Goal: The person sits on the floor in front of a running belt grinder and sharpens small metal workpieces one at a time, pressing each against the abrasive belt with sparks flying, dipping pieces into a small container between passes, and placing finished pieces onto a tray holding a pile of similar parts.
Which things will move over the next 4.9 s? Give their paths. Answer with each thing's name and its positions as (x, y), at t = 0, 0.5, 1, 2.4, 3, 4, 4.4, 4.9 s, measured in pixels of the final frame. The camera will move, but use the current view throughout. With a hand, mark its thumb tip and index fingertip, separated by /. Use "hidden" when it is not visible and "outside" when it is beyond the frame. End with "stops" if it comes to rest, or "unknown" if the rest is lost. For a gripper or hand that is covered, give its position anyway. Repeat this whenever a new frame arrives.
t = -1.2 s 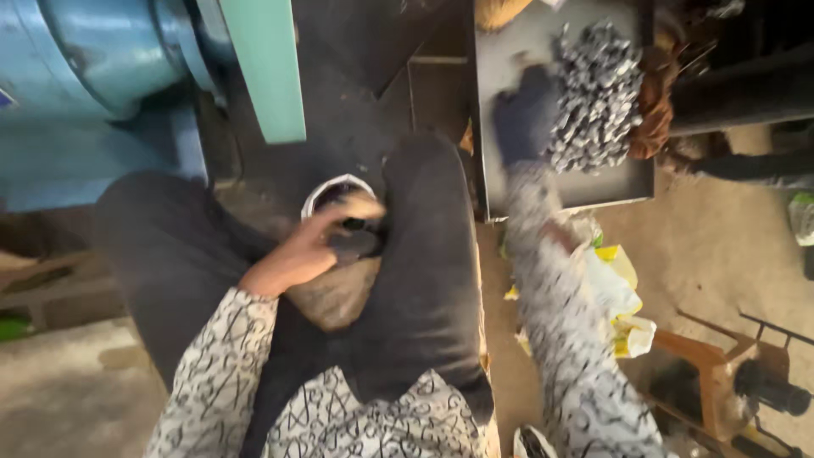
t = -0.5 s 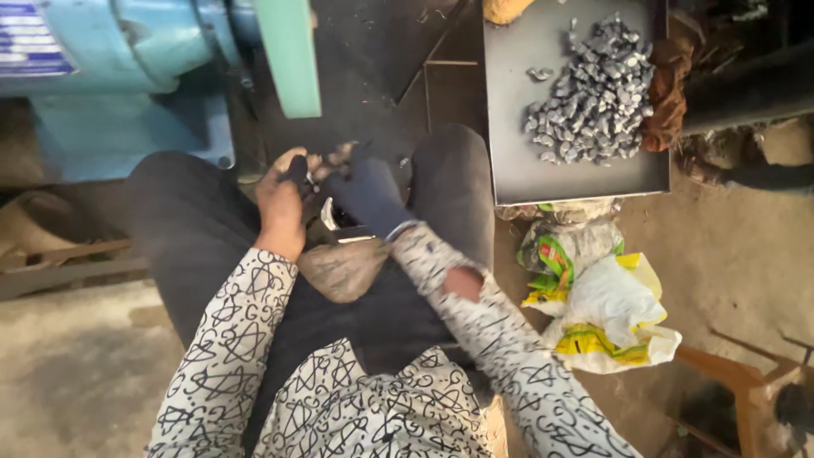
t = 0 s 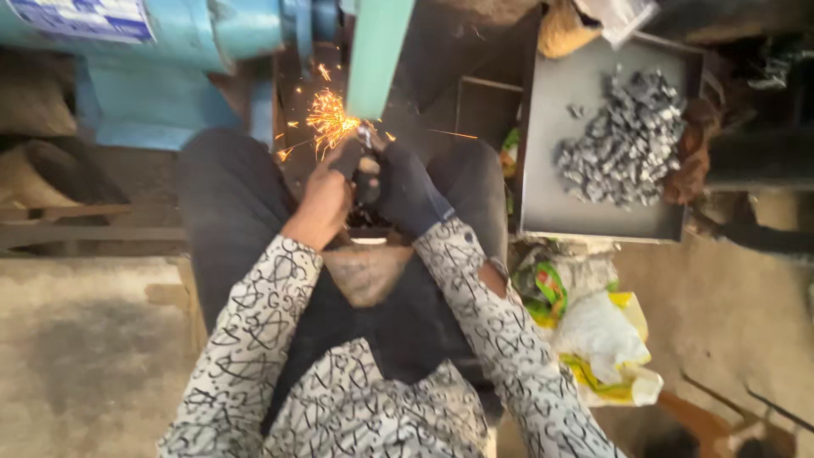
small metal workpiece: (365, 132) (348, 175) (381, 128) (366, 134) (549, 100) hidden hidden hidden
small metal workpiece: hidden hidden hidden hidden hidden (366, 135) (361, 167) (382, 140)
left hand: (353, 142)/(369, 144) (343, 160)/(354, 149) (372, 153)/(380, 129) (358, 160)/(369, 134) (375, 218)/(393, 184) (351, 152)/(362, 126) (347, 154)/(356, 143) (374, 158)/(380, 133)
right hand: (371, 133)/(361, 138) (362, 170)/(368, 152) (392, 127)/(382, 130) (371, 157)/(374, 159) (543, 108)/(545, 95) (368, 134)/(360, 142) (363, 170)/(358, 163) (391, 139)/(382, 144)

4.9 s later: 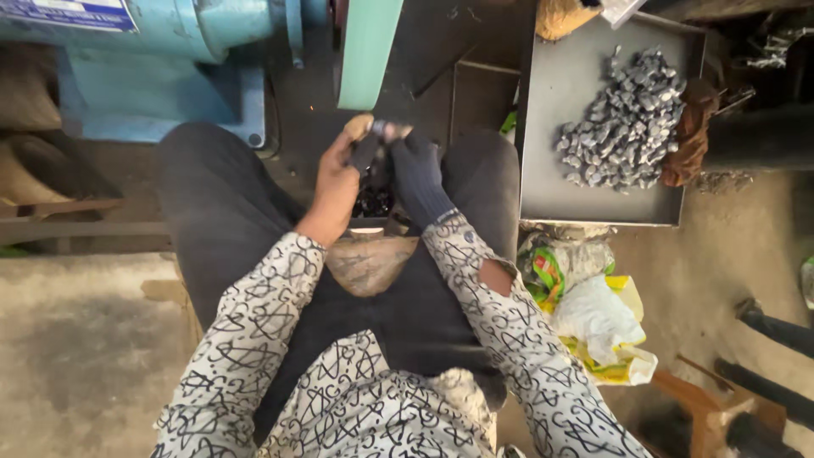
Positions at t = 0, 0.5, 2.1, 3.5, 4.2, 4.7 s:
small metal workpiece: (379, 129) (374, 111) (557, 113) stops
left hand: (371, 147)/(376, 121) (358, 140)/(365, 114) (361, 168)/(368, 142) (344, 132)/(351, 125) (345, 137)/(352, 128) (363, 155)/(369, 127)
right hand: (388, 127)/(378, 132) (382, 114)/(376, 116) (439, 111)/(435, 105) (369, 137)/(364, 138) (363, 152)/(368, 137) (384, 148)/(380, 144)

